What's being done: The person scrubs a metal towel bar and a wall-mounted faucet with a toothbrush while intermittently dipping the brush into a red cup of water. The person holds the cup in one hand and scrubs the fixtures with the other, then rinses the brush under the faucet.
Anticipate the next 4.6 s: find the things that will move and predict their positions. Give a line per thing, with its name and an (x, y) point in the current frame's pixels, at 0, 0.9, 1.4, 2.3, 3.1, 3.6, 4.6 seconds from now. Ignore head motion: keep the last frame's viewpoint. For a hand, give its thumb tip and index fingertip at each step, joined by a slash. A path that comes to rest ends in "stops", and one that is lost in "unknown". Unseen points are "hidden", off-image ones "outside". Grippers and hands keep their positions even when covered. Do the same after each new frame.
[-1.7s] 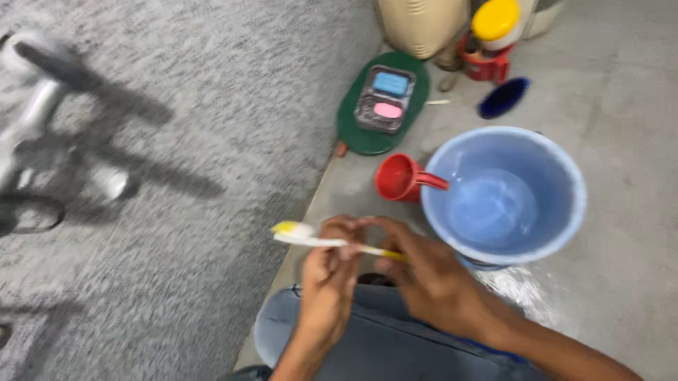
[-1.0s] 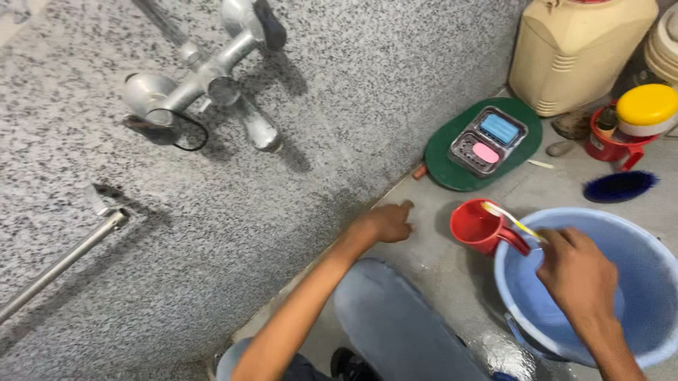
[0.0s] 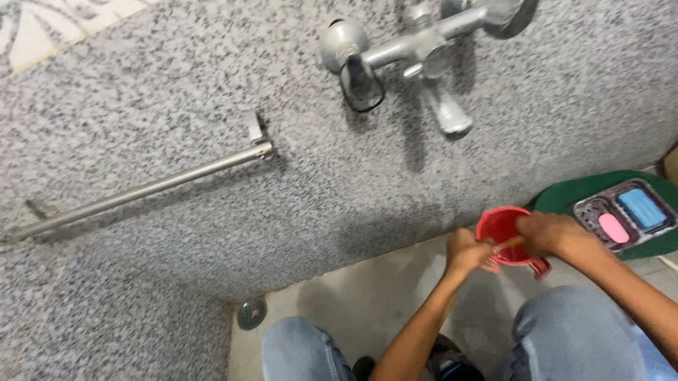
yellow and white toothbrush: (511, 243) (558, 158) (475, 84) (473, 84) (468, 65) (480, 92) (485, 78)
red plastic mug: (505, 235) (400, 267) stops
left hand: (492, 242)/(490, 253) (404, 258)/(403, 262) (414, 101)/(417, 97) (422, 65)/(427, 72) (407, 68)/(410, 45) (404, 83)/(410, 47) (407, 80)/(416, 63)
right hand: (536, 255)/(532, 242) (578, 186)/(564, 194) (519, 105)/(501, 88) (513, 119)/(488, 80) (515, 97)/(486, 51) (519, 115)/(481, 68) (517, 129)/(496, 86)

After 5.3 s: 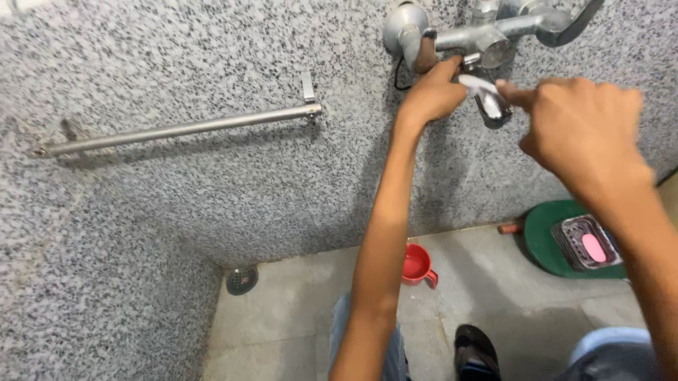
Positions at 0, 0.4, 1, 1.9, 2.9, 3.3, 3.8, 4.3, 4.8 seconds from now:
yellow and white toothbrush: (496, 90) (491, 91) (516, 86) (502, 111) (518, 86) (550, 101) (527, 122) (542, 118) (536, 118)
left hand: (464, 88)/(462, 60) (457, 90)/(457, 55) (468, 105)/(460, 57) (478, 129)/(466, 67) (480, 127)/(467, 75) (480, 124)/(472, 71) (463, 99)/(471, 60) (467, 98)/(477, 66) (463, 100)/(473, 73)
right hand: (543, 130)/(502, 89) (538, 125)/(500, 89) (581, 132)/(540, 86) (551, 138)/(510, 104) (566, 142)/(534, 102) (575, 160)/(570, 118) (571, 157)/(566, 144) (582, 162)/(580, 144) (565, 162)/(568, 139)

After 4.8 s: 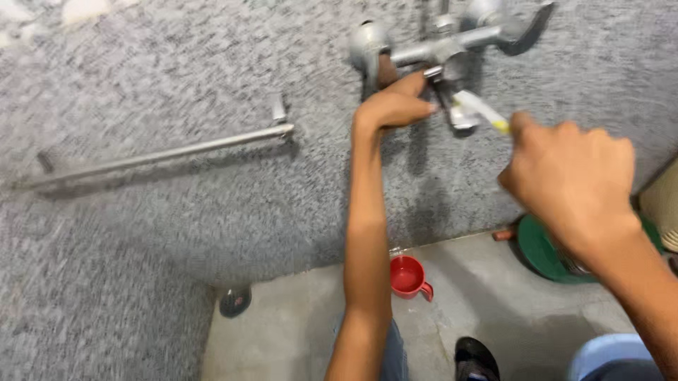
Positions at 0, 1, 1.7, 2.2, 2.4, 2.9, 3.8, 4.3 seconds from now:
yellow and white toothbrush: (495, 119) (475, 105) (492, 101) (487, 107) (483, 76) (480, 78) (480, 76) (499, 63)
left hand: (431, 103)/(440, 78) (428, 97)/(438, 77) (427, 97)/(434, 82) (438, 96)/(436, 81) (436, 94)/(434, 79) (441, 99)/(433, 74) (443, 97)/(419, 95) (446, 101)/(437, 90)
right hand: (524, 159)/(526, 137) (513, 160)/(481, 101) (524, 163)/(503, 105) (529, 133)/(496, 99) (525, 131)/(494, 78) (513, 104)/(487, 67) (518, 87)/(499, 64) (511, 74)/(502, 76)

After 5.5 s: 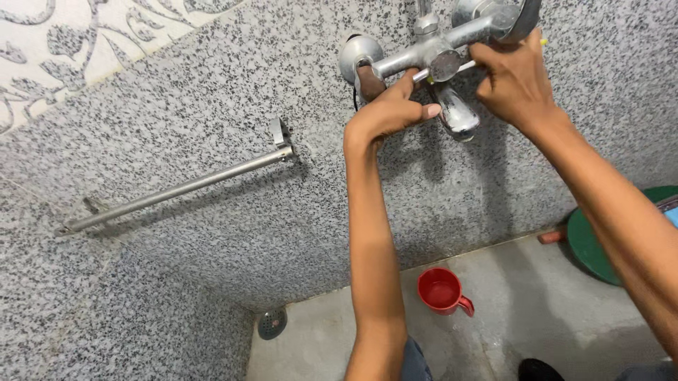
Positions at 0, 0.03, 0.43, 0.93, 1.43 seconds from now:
left hand: (433, 109)/(424, 76) (434, 109)/(422, 74) (433, 110)/(422, 78) (439, 106)/(425, 100) (436, 105)/(422, 96)
right hand: (492, 71)/(478, 66) (490, 72)/(477, 67) (488, 74)/(485, 76) (500, 71)/(498, 78) (497, 83)/(485, 76)

